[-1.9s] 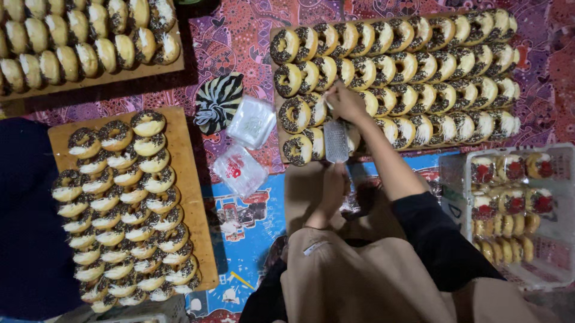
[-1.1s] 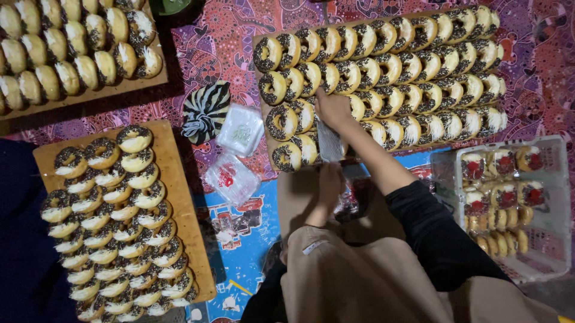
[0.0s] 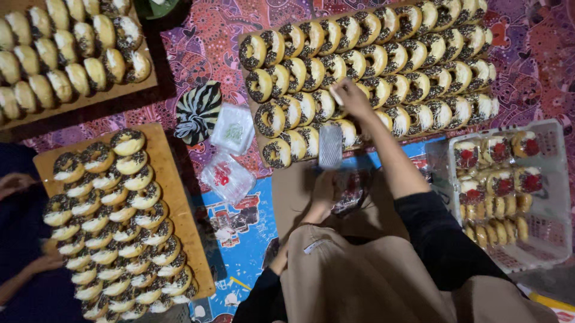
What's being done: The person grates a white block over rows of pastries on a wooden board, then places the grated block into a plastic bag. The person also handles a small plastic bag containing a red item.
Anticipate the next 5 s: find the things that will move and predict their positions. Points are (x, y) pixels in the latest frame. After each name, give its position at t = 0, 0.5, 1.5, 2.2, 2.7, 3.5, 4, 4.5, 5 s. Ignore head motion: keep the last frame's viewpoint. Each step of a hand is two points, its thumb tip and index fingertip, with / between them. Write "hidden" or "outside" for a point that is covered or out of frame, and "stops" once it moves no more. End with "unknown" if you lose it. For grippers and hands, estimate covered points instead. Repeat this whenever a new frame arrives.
metal hand grater: (331, 145) (262, 158) (221, 183) (255, 145) (260, 141) (237, 192) (216, 194) (296, 132) (306, 128)
small white cheese piece: (336, 94) (296, 163) (312, 177) hidden hidden hidden hidden (349, 161) (380, 163)
left hand: (331, 168)/(337, 177) (294, 174)/(286, 177) (250, 185)/(247, 186) (277, 154)/(262, 153) (276, 152)/(263, 149) (269, 192)/(257, 200) (266, 196)/(254, 201) (344, 166)/(323, 163) (333, 161)/(329, 166)
right hand: (328, 80)/(329, 84) (291, 161)/(296, 155) (316, 175)/(312, 171) (353, 135)/(353, 132) (316, 117)/(314, 98) (324, 114)/(315, 102) (331, 135)/(335, 134) (353, 174)/(358, 151) (389, 171)/(372, 152)

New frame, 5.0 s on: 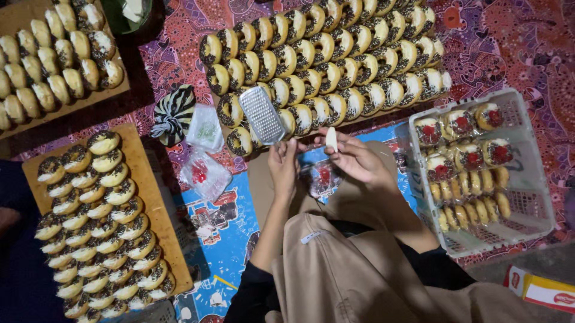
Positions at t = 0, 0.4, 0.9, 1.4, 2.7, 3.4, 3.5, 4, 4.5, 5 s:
metal hand grater: (262, 115) (273, 138) (304, 100) (301, 100) (317, 92) (340, 114) (340, 103) (335, 92) stops
small white cheese piece: (332, 140) (329, 154) (307, 93) (303, 98) (318, 90) (336, 71) (342, 72) (333, 78) stops
left hand: (292, 145)/(289, 150) (282, 161)/(286, 167) (311, 111)/(317, 122) (324, 127)/(320, 112) (328, 106)/(337, 114) (343, 134)/(347, 146) (343, 121)/(347, 134) (350, 103)/(349, 108) (341, 110)/(347, 126) (339, 108)/(343, 119)
right hand: (340, 146)/(324, 131) (333, 158)/(328, 145) (303, 95)/(304, 89) (303, 102)/(303, 96) (318, 90)/(316, 88) (335, 69)/(337, 67) (341, 69)/(344, 62) (335, 77)/(332, 74) (333, 79)/(331, 76) (334, 83)/(330, 78)

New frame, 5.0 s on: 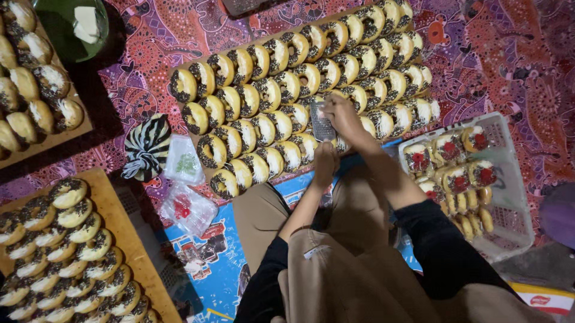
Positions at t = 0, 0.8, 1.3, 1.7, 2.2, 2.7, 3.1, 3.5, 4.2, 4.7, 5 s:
metal hand grater: (322, 122) (321, 121) (321, 118) (321, 119) (320, 118) (320, 121) (305, 127) (179, 158) hidden hidden hidden
small white cheese piece: (323, 109) hidden hidden hidden hidden hidden hidden (293, 83) hidden hidden hidden
large white cheese block: (86, 23) (86, 23) (86, 23) (86, 23) (86, 23) (86, 23) (86, 23) (86, 23) (86, 23) (114, 41) (127, 36)
left hand: (327, 137)/(332, 148) (326, 139)/(329, 152) (325, 135)/(327, 142) (325, 135)/(331, 146) (323, 134)/(329, 143) (322, 131)/(330, 140) (306, 149)/(311, 160) (192, 180)/(204, 190) (233, 219)/(244, 224) (246, 226)/(256, 230) (237, 230)/(247, 234)
right hand: (321, 111)/(317, 107) (324, 119)/(315, 116) (321, 112)/(315, 108) (323, 105)/(312, 106) (316, 104)/(312, 101) (318, 105)/(312, 100) (336, 91)/(333, 83) (296, 82)/(290, 73) (120, 64)/(107, 51) (108, 69)/(101, 68) (127, 60)/(120, 58)

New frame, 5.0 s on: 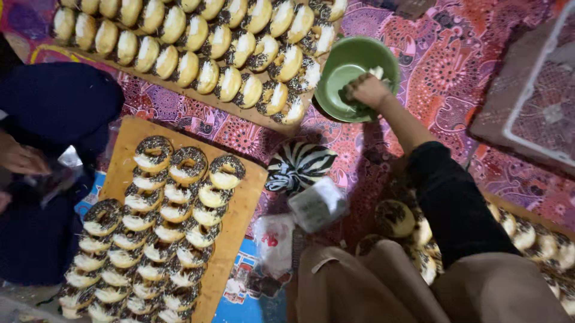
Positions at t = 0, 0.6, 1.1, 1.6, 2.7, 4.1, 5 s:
metal hand grater: hidden (275, 222) (447, 321) (503, 314) outside outside outside
large white cheese block: (375, 75) (504, 188) outside outside (527, 301) outside (556, 315)
left hand: (287, 281)/(290, 289) (277, 250)/(275, 240) outside outside outside outside outside
right hand: (351, 89)/(346, 82) (515, 214)/(493, 185) outside outside (521, 301)/(546, 280) outside (547, 311)/(571, 290)

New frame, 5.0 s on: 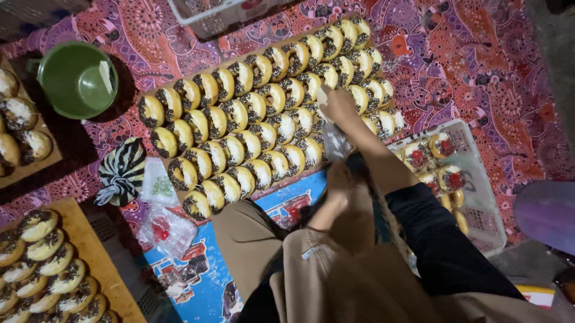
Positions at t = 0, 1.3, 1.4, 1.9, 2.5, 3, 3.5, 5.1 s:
metal hand grater: (334, 141) (341, 121) (345, 130) (356, 113) (357, 116) (368, 113) (370, 111) (323, 179)
large white cheese block: (323, 100) (341, 94) (340, 95) (371, 98) (354, 83) (390, 89) (376, 80) (420, 89)
left hand: (336, 152)/(346, 163) (351, 130)/(357, 144) (349, 141)/(355, 153) (363, 127)/(368, 140) (367, 133)/(373, 142) (372, 128)/(381, 140) (379, 122)/(385, 129) (318, 204)/(318, 211)
right hand: (320, 103)/(318, 76) (332, 94)/(333, 66) (338, 98)/(337, 77) (364, 100)/(371, 76) (353, 84)/(352, 62) (378, 88)/(387, 64) (370, 80)/(372, 56) (413, 75)/(414, 67)

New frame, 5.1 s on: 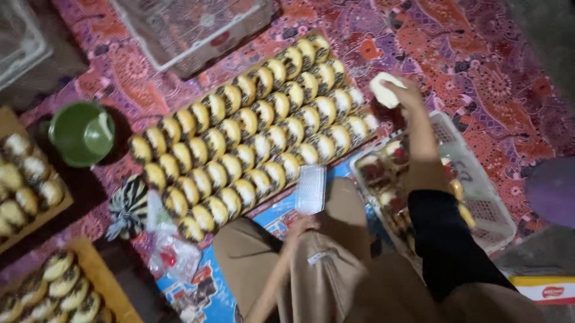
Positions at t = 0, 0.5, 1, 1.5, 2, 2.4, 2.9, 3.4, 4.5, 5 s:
metal hand grater: (311, 189) (242, 209) (172, 229) (171, 177) (189, 180) (209, 169) (201, 165) (211, 159) (217, 148) (243, 163)
large white cheese block: (385, 90) (356, 147) (228, 170) (164, 167) (167, 165) (183, 148) (178, 155) (201, 146) (206, 141) (215, 131)
left hand: (309, 215)/(310, 222) outside (196, 249)/(189, 243) (179, 181)/(190, 179) (198, 184)/(209, 184) (226, 183)/(232, 185) (216, 170)/(228, 173) (221, 167)/(232, 174) (230, 154)/(240, 161) (253, 176)/(262, 183)
right hand: (375, 77)/(377, 70) (350, 140)/(350, 130) (226, 172)/(224, 155) (167, 173)/(156, 154) (159, 162)/(155, 151) (175, 152)/(173, 135) (171, 152)/(167, 142) (197, 148)/(193, 130) (203, 139)/(197, 125) (209, 133)/(205, 117)

